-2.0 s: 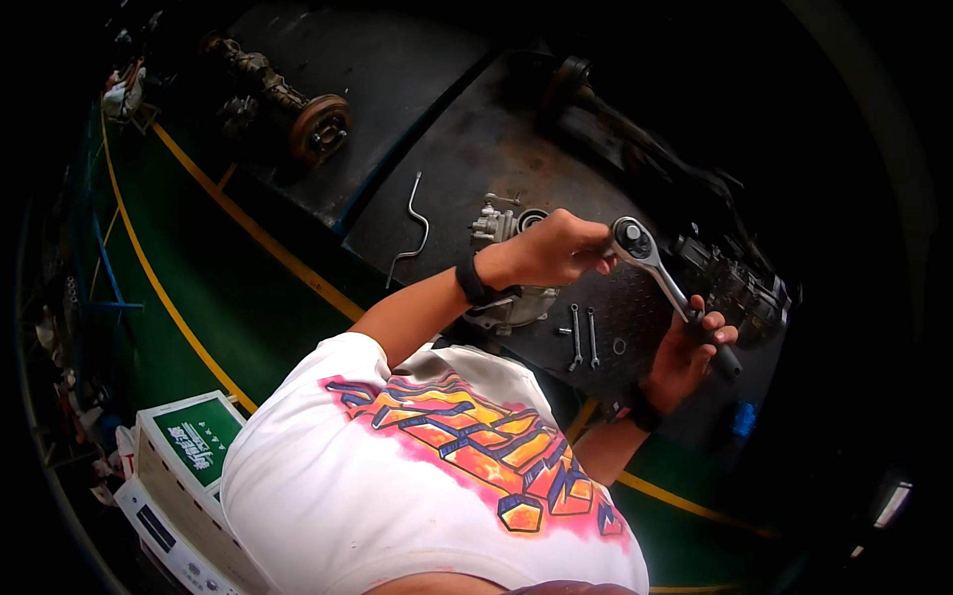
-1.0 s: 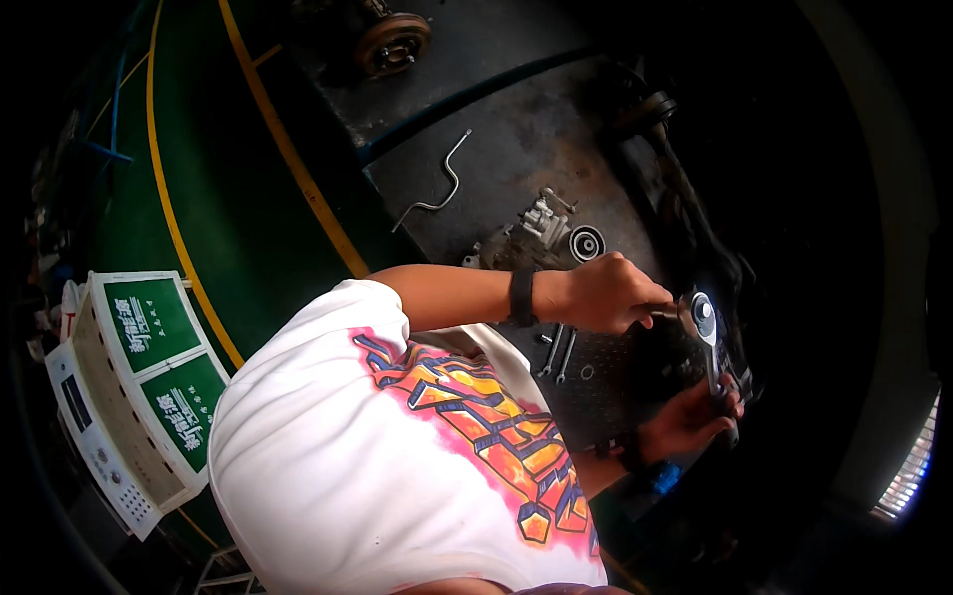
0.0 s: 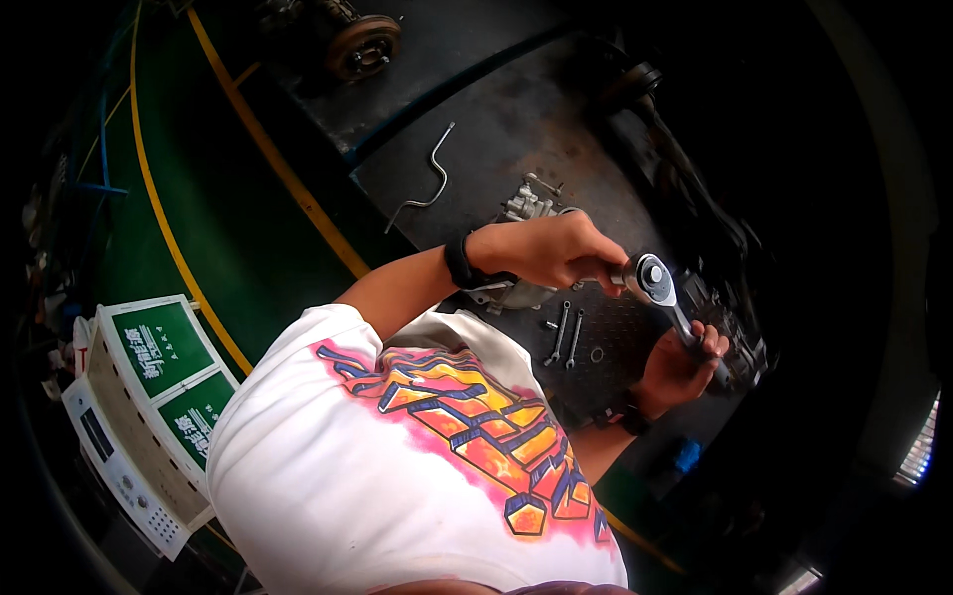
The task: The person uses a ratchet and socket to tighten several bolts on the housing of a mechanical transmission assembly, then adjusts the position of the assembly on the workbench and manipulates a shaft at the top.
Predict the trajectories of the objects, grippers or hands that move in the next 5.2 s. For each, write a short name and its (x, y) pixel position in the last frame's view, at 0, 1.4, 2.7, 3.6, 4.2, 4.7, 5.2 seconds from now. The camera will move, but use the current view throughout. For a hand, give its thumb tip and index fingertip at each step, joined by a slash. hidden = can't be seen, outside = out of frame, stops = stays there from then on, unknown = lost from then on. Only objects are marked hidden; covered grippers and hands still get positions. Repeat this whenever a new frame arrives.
ratchet wrench with black grip: (681, 318) (691, 282) (682, 273) (690, 285) (663, 342) (661, 330) (700, 319)
short socket extension: (618, 278) (625, 299) (609, 272) (626, 311) (590, 267) (602, 251) (613, 233)
left hand: (594, 271)/(629, 279) (610, 307)/(624, 311) (589, 274)/(616, 279) (605, 308)/(626, 311) (605, 289)/(613, 273) (586, 284)/(608, 275) (637, 265)/(646, 235)
right hand: (712, 367)/(716, 355) (733, 265)/(717, 264) (729, 276)/(715, 282) (729, 254)/(713, 250) (675, 402)/(677, 387) (674, 382)/(675, 365) (718, 401)/(712, 369)

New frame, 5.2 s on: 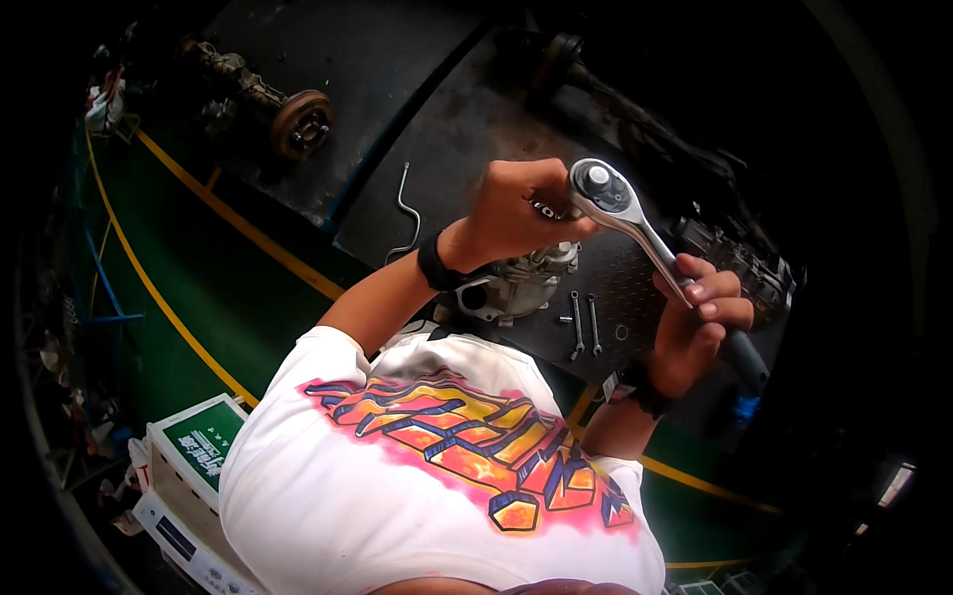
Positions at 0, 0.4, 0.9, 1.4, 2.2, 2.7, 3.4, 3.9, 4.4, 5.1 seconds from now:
ratchet wrench with black grip: (664, 263) (755, 381) (632, 377) (591, 432) (703, 397) (741, 396) (743, 385) (758, 345) (729, 312) (764, 362)
short socket extension: (551, 210) (573, 235) hidden hidden hidden hidden hidden hidden hidden hidden
long steel extension bar: hidden hidden (570, 288) (552, 284) (631, 327) (645, 340) (621, 319) (632, 289) (610, 274) (648, 294)
left hand: (589, 232)/(585, 197) (541, 274)/(548, 269) (540, 339)/(547, 333) (548, 329)/(536, 312) (582, 332)/(561, 330) (578, 349)/(553, 342) (558, 322)/(535, 313) (566, 310)/(541, 308) (550, 302)/(523, 321) (571, 308)/(546, 321)
right hand: (714, 349)/(701, 314) (759, 494)/(744, 462) (645, 379)/(639, 380) (614, 443)/(602, 440) (719, 450)/(703, 441) (762, 458)/(739, 454) (777, 466)/(745, 456) (792, 455)/(759, 443) (720, 403)/(722, 384) (736, 436)/(725, 457)

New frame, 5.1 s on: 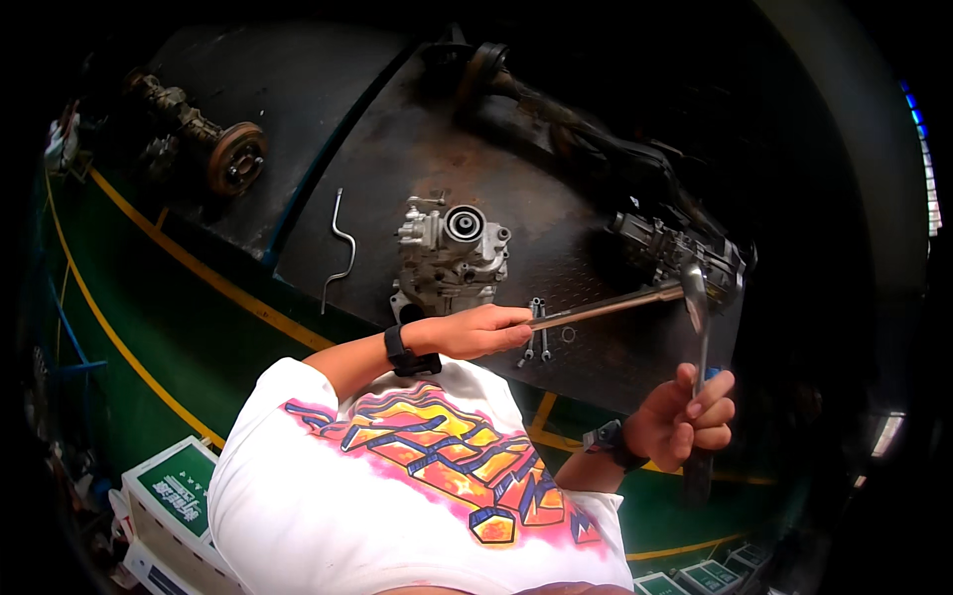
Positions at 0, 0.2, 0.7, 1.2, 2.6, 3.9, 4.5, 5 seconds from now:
ratchet wrench with black grip: (701, 364) (694, 351) (628, 306) (607, 259) (592, 354) (619, 256) (626, 234) (611, 225)
long steel extension bar: (599, 309) (595, 302) (525, 297) (472, 235) (526, 314) (532, 216) (548, 215) (552, 195)
left hand: (532, 332)/(511, 344) (531, 332)/(513, 342) (520, 326)/(487, 333) (473, 263)/(448, 277) (509, 331)/(490, 327) (510, 214)/(537, 220) (533, 223)/(540, 227) (559, 191)/(582, 183)
right hand: (683, 425)/(678, 441) (681, 443)/(676, 448) (684, 377)/(669, 340) (681, 391)/(685, 339) (577, 396)/(586, 373) (635, 296)/(647, 252) (644, 283)/(655, 241) (610, 284)/(634, 247)

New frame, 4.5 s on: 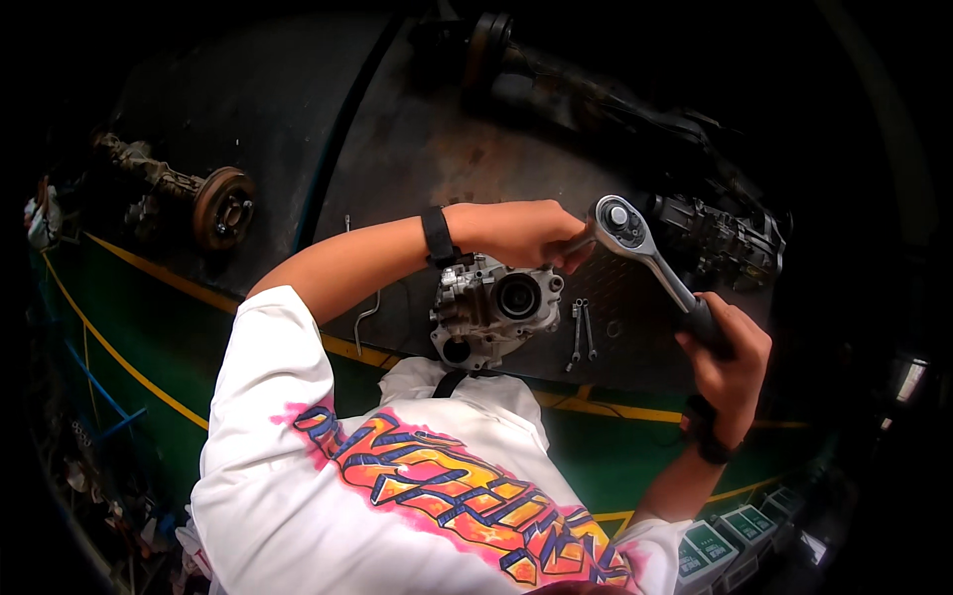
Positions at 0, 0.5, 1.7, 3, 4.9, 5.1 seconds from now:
ratchet wrench with black grip: (670, 280) (655, 279) (633, 261) (636, 273) (600, 343) (649, 268)
long steel extension bar: (575, 245) (580, 233) (546, 258) (531, 239) (561, 260) hidden
left hand: (558, 257)/(566, 263) (588, 226)/(617, 215) (536, 240)/(570, 239) (561, 238)/(583, 225) (546, 276)/(556, 258) (544, 269)/(568, 251)
right hand: (688, 338)/(704, 294) (651, 354)/(681, 308) (680, 315)/(682, 271) (686, 353)/(686, 293) (651, 407)/(652, 402) (704, 301)/(709, 283)

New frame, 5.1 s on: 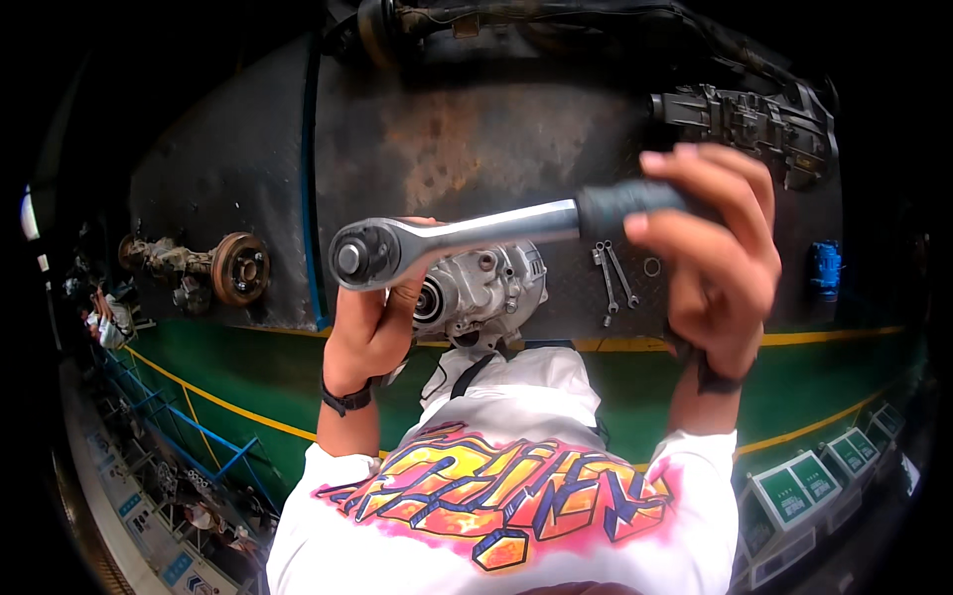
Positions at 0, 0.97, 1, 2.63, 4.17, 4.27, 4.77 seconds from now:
ratchet wrench with black grip: (521, 225) (430, 231) (432, 229) (496, 143) (436, 211) (444, 254) (453, 297)
left hand: (418, 264)/(431, 235) (373, 276)/(364, 257) (373, 277)/(365, 259) (443, 265)/(438, 252) (384, 268)/(396, 248) (381, 257)/(393, 238) (391, 254)/(397, 244)
right hand: (661, 242)/(633, 217) (557, 205)/(522, 177) (559, 205)/(521, 178) (545, 75)/(439, 65) (537, 213)/(441, 193) (533, 299)/(457, 258) (533, 340)/(486, 301)

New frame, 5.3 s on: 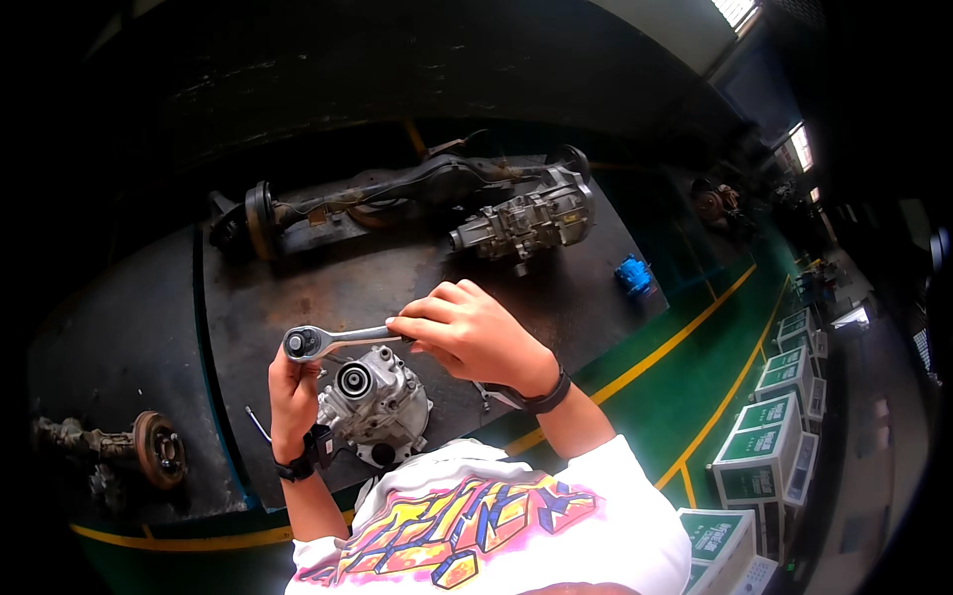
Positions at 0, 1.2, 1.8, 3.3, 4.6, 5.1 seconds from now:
ratchet wrench with black grip: (369, 335) (386, 348) (393, 346) (404, 324) (406, 275) (392, 346)
long steel extension bar: (334, 360) hidden hidden hidden (346, 328) (331, 333)
left hand: (317, 356)/(320, 345) (325, 348)/(329, 331) (331, 349)/(337, 335) (342, 341)/(343, 318) (349, 334)/(356, 305) (333, 334)/(333, 308)
right hand: (420, 346)/(399, 322) (442, 380)/(427, 340) (449, 375)/(434, 335) (470, 346)/(442, 315) (467, 267)/(428, 252) (466, 398)/(422, 374)

